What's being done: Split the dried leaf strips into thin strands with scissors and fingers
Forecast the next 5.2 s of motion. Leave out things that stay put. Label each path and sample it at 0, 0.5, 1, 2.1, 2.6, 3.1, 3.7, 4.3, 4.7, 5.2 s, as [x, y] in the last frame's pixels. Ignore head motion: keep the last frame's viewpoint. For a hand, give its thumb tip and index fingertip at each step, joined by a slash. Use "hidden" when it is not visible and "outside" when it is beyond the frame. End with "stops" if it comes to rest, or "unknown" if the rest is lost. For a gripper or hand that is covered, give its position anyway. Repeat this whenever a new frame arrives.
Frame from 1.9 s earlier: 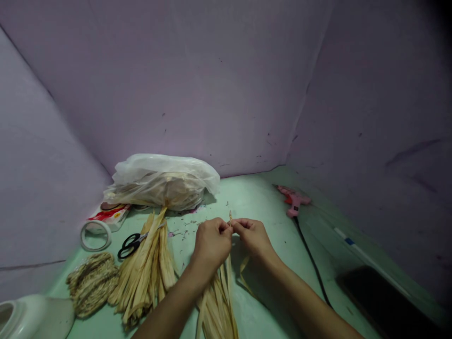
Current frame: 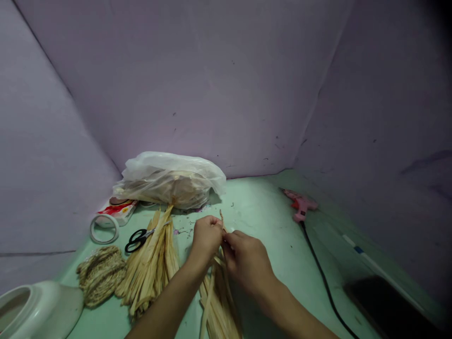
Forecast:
partly braided dried leaf strands: [223, 240] [231, 239] [231, 237] [242, 247] [223, 251] [225, 248] [224, 250] [227, 244] [236, 244] [235, 248]
left hand: [221, 225]/[223, 229] [230, 226]/[230, 230] [230, 230]/[231, 235] [237, 246]/[238, 255] [224, 213]/[220, 225] [225, 214]/[221, 224] [226, 219]/[214, 238] [217, 209]/[222, 222] [227, 228]/[226, 221] [228, 226]/[230, 231]
right hand: [225, 244]/[218, 241] [230, 228]/[231, 225] [229, 228]/[231, 233] [236, 227]/[235, 229] [221, 240]/[224, 250] [223, 232]/[225, 240] [221, 234]/[224, 244] [225, 227]/[227, 234] [235, 226]/[238, 233] [230, 227]/[234, 239]

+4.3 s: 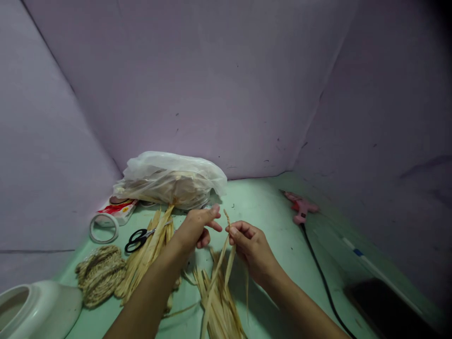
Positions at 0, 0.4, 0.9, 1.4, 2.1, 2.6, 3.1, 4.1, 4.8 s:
partly braided dried leaf strands: [230, 245] [238, 245] [236, 250] [241, 245] [238, 248] [233, 242] stops
left hand: [220, 209]/[224, 222] [229, 229]/[227, 222] [229, 227]/[232, 232] [232, 241]/[236, 246] [234, 246]/[238, 250] [228, 235]/[233, 237] [233, 237]/[234, 242] [228, 241]/[231, 244] [234, 240]/[231, 242]
right hand: [228, 227]/[230, 235] [237, 227]/[240, 234] [232, 228]/[236, 240] [243, 223]/[242, 227] [237, 228]/[240, 233] [238, 226]/[239, 233] [231, 229]/[232, 236] [233, 241]/[227, 230] [235, 241]/[228, 234]

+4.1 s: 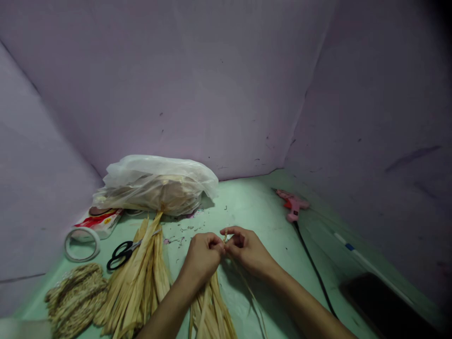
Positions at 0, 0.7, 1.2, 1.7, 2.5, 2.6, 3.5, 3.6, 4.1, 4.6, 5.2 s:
partly braided dried leaf strands: [228, 252] [229, 251] [227, 245] [213, 253] [229, 249] [230, 250] [227, 252] [228, 252] [232, 256] [226, 250] [227, 249]
left hand: [220, 248]/[224, 251] [227, 246]/[224, 250] [223, 245]/[224, 252] [215, 241]/[216, 242] [227, 241]/[226, 251] [227, 239]/[228, 252] [222, 240]/[225, 248] [222, 240]/[225, 248] [228, 244]/[231, 252] [220, 238]/[221, 246] [220, 239]/[222, 246]
right hand: [226, 247]/[220, 236] [228, 248]/[220, 240] [230, 244]/[225, 238] [218, 257]/[215, 264] [220, 223]/[224, 232] [222, 221]/[224, 231] [225, 227]/[223, 229] [224, 228]/[223, 229] [226, 227]/[226, 227] [228, 230]/[229, 228] [229, 232]/[229, 236]

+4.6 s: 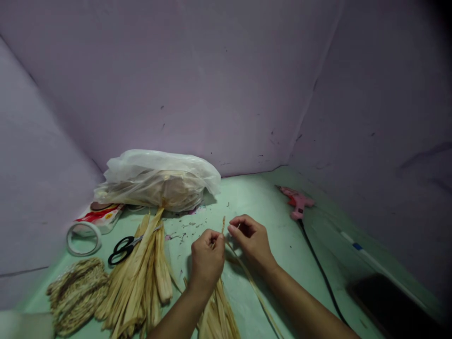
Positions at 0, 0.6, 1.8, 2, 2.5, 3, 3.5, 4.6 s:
right hand: [230, 227]/[231, 225] [231, 229]/[231, 233] [241, 216]/[239, 222] [236, 218]/[233, 214] [226, 225]/[224, 231] [225, 228]/[226, 234] [222, 235]/[222, 236] [222, 233]/[224, 234]

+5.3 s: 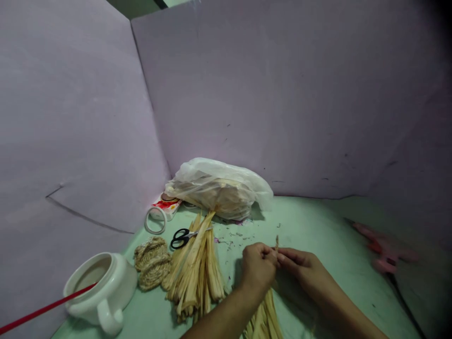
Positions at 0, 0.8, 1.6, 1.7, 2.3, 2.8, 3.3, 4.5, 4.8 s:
partly braided dried leaf strands: [276, 259] [285, 262] [281, 266] [278, 265] [274, 256] [265, 259] [283, 262] [289, 262] [281, 262]
left hand: [272, 255]/[277, 260] [275, 251]/[277, 252] [272, 253]/[274, 258] [268, 253]/[271, 259] [273, 252]/[272, 262] [264, 247]/[268, 252] [278, 255]/[278, 261] [278, 245]/[280, 249] [283, 255]/[283, 266]
right hand: [273, 254]/[271, 261] [282, 252]/[277, 250] [279, 257]/[276, 241] [276, 260]/[273, 246] [284, 257]/[278, 256] [275, 272]/[263, 265] [281, 246]/[279, 253] [283, 253]/[285, 257] [277, 254]/[280, 254]

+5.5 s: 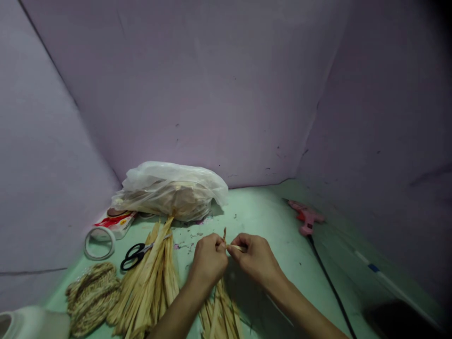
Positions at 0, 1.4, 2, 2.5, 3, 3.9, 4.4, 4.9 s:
partly braided dried leaf strands: [227, 251] [243, 262] [239, 244] [236, 237] [237, 240] [234, 241] stops
left hand: [223, 245]/[225, 251] [242, 254]/[246, 265] [236, 232]/[238, 234] [238, 228]/[238, 231] [238, 229]/[239, 231] [238, 221]/[237, 229] [237, 225]/[238, 232] [237, 229]/[238, 231]
right hand: [232, 247]/[231, 253] [236, 238]/[239, 244] [255, 213]/[251, 212] [239, 212]/[235, 210] [239, 209]/[238, 212] [239, 219]/[234, 218] [231, 216]/[234, 218] [237, 218]/[235, 218]

